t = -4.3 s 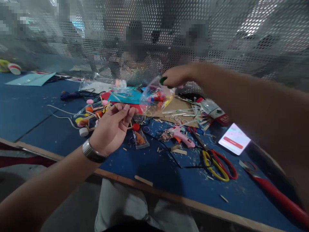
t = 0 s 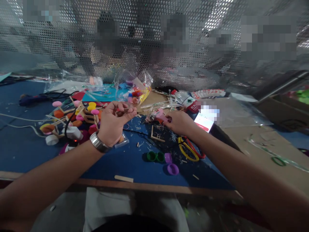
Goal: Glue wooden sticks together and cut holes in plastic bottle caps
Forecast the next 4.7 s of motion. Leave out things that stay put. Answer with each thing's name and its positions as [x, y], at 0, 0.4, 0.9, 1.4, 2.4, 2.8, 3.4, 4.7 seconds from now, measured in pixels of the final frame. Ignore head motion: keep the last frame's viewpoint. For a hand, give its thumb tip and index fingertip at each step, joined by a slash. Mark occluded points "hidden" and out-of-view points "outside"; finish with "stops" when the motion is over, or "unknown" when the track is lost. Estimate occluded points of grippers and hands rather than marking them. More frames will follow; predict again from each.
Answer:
pink hot glue gun: [161, 117] [156, 115] [165, 117] [165, 117] [181, 84] [168, 109] [157, 112] [164, 115]
translucent glue stick: hidden hidden hidden hidden [231, 23] [150, 131] [146, 124] [146, 124]
left hand: [139, 114]/[123, 112] [134, 107]/[121, 111] [144, 118]/[130, 119] [145, 117]/[130, 117] [123, 111]/[122, 116] [127, 113]/[125, 119] [133, 119]/[131, 122] [169, 127]/[155, 124]
right hand: [164, 122]/[165, 122] [160, 115]/[163, 118] unknown

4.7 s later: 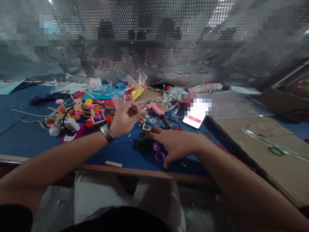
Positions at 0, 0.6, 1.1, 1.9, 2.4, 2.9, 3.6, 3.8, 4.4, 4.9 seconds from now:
red utility knife: [227, 152] [227, 152] [227, 152] [227, 152] [208, 135] [140, 119] stops
purple bottle cap: [156, 147] [149, 134] [145, 130] [134, 113] [134, 112] [135, 119] [134, 118] [133, 117] [135, 121] [134, 119]
purple bottle cap: [160, 157] [147, 140] [148, 144] stops
pair of green bottle caps: [144, 146] [138, 138] [136, 138] [131, 138] stops
left hand: [149, 115]/[139, 114] [145, 146]/[142, 141] [148, 133]/[142, 128] [140, 115]/[138, 110] [137, 113]/[138, 110] [145, 128]/[139, 116] [147, 129]/[137, 118] [147, 129]/[136, 116] [148, 131]/[138, 119] [137, 117]/[138, 119]
right hand: [164, 167]/[144, 139] [150, 136]/[147, 135] [147, 132]/[144, 132] [205, 135]/[209, 136] [215, 140]/[209, 136] [154, 127]/[145, 121] [155, 129]/[148, 123] [156, 128]/[148, 122] [155, 130]/[145, 123] [153, 128]/[145, 121]

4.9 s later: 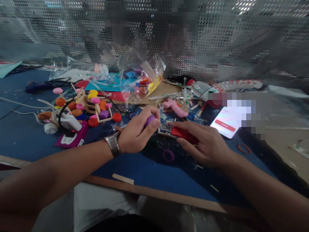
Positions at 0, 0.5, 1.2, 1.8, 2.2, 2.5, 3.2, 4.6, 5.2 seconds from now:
red utility knife: [182, 133] [181, 132] [180, 134] [179, 136] [179, 137] [179, 137] [179, 135] [175, 133] [180, 129]
left hand: [163, 121]/[160, 121] [163, 119]/[159, 123] [168, 130]/[161, 125] [169, 135]/[160, 128] [170, 136]/[159, 131] [171, 137]/[159, 132] [169, 134]/[159, 128] [169, 131]/[156, 124] [163, 128]/[158, 119]
right hand: [178, 136]/[168, 125] [176, 134]/[168, 124] [176, 137]/[166, 126] [176, 140]/[166, 129] [176, 141]/[164, 131] [176, 142]/[164, 130] [176, 139]/[164, 128] [173, 135]/[163, 124] [177, 132]/[166, 121]

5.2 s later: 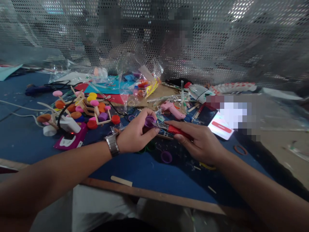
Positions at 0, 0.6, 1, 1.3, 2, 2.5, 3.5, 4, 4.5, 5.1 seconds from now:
purple bottle cap: [150, 122] [149, 114] [150, 114] [149, 114] [151, 116] [153, 118] [155, 117] [157, 119] [154, 116] [157, 120]
left hand: [161, 130]/[156, 121] [157, 116]/[156, 111] [156, 116]/[158, 113] [155, 114]/[158, 115] [157, 117]/[156, 118] [162, 122]/[158, 118] [160, 119]/[162, 114] [161, 123]/[161, 115] [159, 119]/[160, 113] [160, 124]/[162, 116]
right hand: [174, 133]/[164, 123] [178, 130]/[169, 121] [177, 132]/[168, 122] [176, 133]/[168, 123] [178, 132]/[167, 122] [179, 130]/[182, 144] [178, 126]/[184, 145] [176, 127]/[184, 146] [175, 126]/[184, 146] [173, 128]/[183, 146]

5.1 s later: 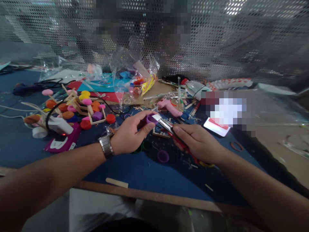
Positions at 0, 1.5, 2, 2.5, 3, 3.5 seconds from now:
purple bottle cap: [152, 119] [149, 114] [151, 116] [152, 113] [152, 116] [150, 111]
left hand: [156, 123]/[158, 115] [156, 119]/[154, 110] [157, 124]/[155, 113] [156, 117]/[155, 110] [156, 120]/[155, 113] [154, 114]/[153, 109]

